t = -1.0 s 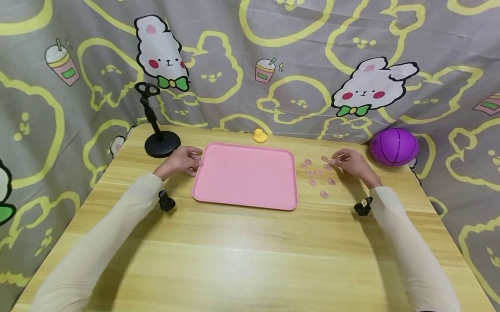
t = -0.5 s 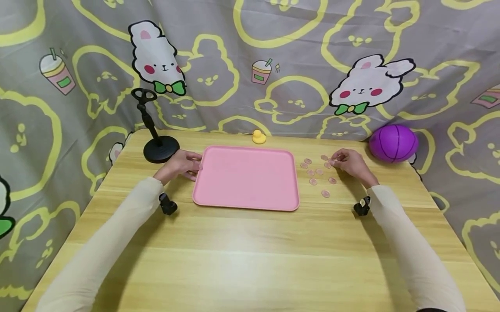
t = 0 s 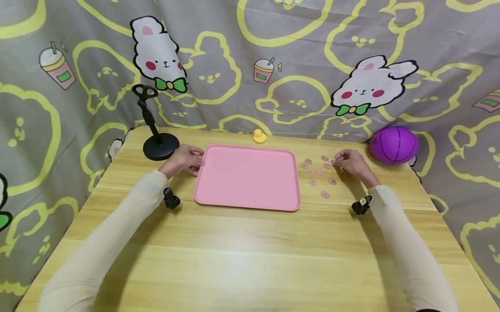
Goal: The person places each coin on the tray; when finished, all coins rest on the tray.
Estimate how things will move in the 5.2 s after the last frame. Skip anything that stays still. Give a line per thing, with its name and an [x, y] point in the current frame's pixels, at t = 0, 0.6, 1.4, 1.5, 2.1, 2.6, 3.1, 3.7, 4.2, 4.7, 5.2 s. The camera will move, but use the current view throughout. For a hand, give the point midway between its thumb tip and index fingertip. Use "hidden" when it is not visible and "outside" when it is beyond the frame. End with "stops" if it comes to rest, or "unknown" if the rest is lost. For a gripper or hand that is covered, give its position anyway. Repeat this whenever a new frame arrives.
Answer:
pink button-like coin: [333, 161] [307, 150] [259, 153] [251, 155] [241, 153] stops
right hand: [335, 161] [306, 149] [260, 151] [252, 152] [242, 153] [243, 155] [244, 153] [275, 149] [310, 145] [328, 149] [327, 157]

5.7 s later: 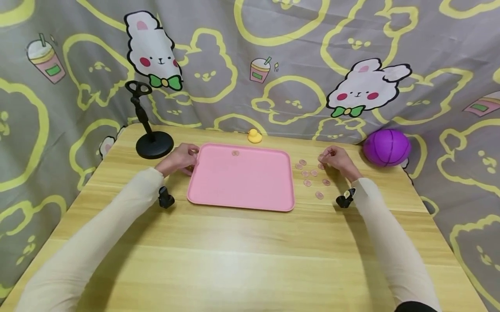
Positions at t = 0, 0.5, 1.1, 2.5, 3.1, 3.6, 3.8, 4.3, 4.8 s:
pink button-like coin: [321, 158] [307, 147] [272, 154] [236, 160] stops
right hand: [323, 158] [310, 147] [272, 154] [239, 160] [238, 161] [246, 154] [251, 151] [273, 150] [299, 149]

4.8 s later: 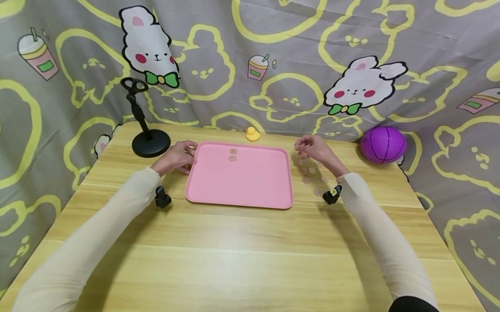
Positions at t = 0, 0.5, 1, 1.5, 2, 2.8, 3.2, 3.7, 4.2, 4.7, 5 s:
pink button-like coin: [319, 164] [319, 164] [319, 165] [319, 163] [318, 160] [277, 153] [255, 161] [236, 166] [233, 166] stops
right hand: [297, 147] [320, 155] [320, 163] [320, 164] [321, 160] [280, 153] [256, 159] [237, 165] stops

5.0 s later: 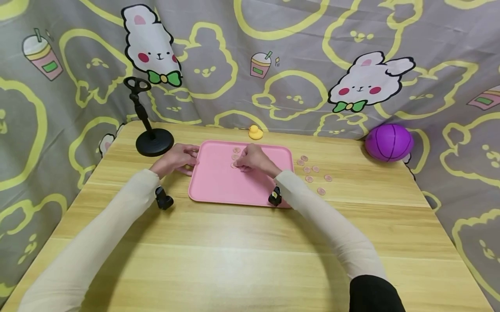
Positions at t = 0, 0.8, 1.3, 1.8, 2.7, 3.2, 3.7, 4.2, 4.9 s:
pink button-like coin: [304, 158] [304, 158] [304, 158] [304, 158] [305, 158] [305, 157] [306, 157] [308, 157] [286, 152]
right hand: [237, 165] [258, 153] [284, 152] [305, 149] [307, 156] [305, 157] [305, 156] [308, 155] [289, 147]

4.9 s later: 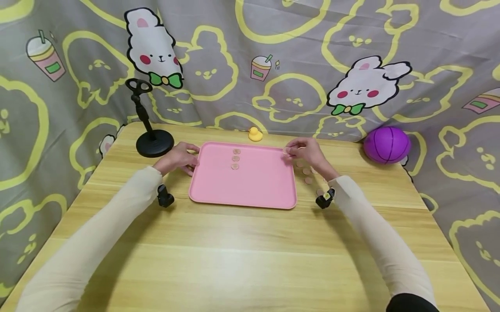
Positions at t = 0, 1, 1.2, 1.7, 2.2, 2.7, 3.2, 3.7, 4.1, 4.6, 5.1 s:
pink button-like coin: [286, 153] [246, 169] [241, 171] [235, 174] stops
right hand: [288, 148] [248, 166] [242, 169] [237, 175] [237, 176] [235, 176] [241, 169] [260, 159] [278, 155] [298, 150] [302, 155]

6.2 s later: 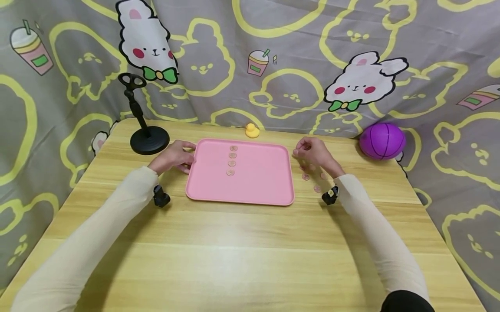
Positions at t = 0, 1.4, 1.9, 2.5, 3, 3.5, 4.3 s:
pink button-like coin: [296, 155] [250, 172] [237, 181] [231, 182] stops
right hand: [298, 151] [252, 171] [238, 179] [232, 181] [233, 183] [233, 184] [239, 176]

